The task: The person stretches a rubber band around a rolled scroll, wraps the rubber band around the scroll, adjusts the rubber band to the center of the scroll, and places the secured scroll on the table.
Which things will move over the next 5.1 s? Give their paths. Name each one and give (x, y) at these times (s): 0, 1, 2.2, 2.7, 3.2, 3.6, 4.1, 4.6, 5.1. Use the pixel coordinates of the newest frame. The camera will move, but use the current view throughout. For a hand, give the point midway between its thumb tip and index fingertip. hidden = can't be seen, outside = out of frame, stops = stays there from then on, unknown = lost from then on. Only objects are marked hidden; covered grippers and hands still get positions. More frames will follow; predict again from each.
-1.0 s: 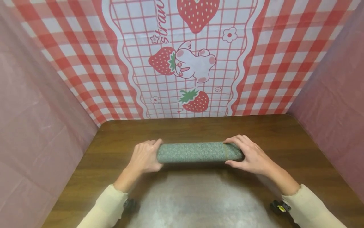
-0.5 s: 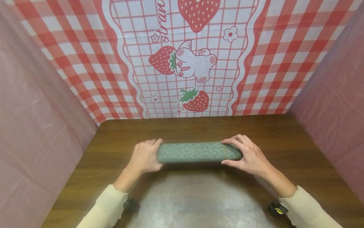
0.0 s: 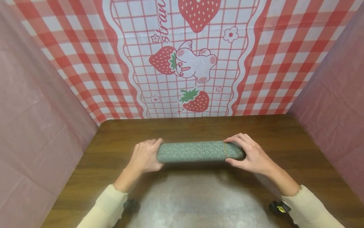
right hand: (228, 150) (226, 151) (228, 153) (226, 154) (226, 152) (223, 154) stops

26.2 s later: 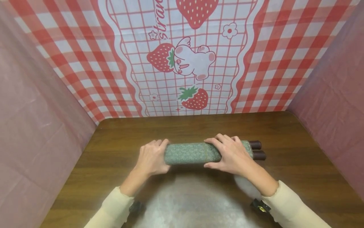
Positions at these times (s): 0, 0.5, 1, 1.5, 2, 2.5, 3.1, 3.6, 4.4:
green patterned rolled scroll: (201, 153) (201, 153) (201, 153) (202, 154) (202, 152) (203, 153) (197, 151) (196, 153) (196, 138)
thin yellow rubber band: (206, 152) (205, 152) (205, 153) (206, 154) (204, 152) (204, 153) (197, 150) (197, 153) (197, 137)
left hand: (173, 153) (173, 152) (173, 152) (174, 153) (174, 153) (175, 153) (169, 153) (169, 154) (176, 140)
right hand: (208, 153) (207, 153) (206, 153) (204, 153) (206, 152) (203, 153) (216, 150) (219, 152) (218, 138)

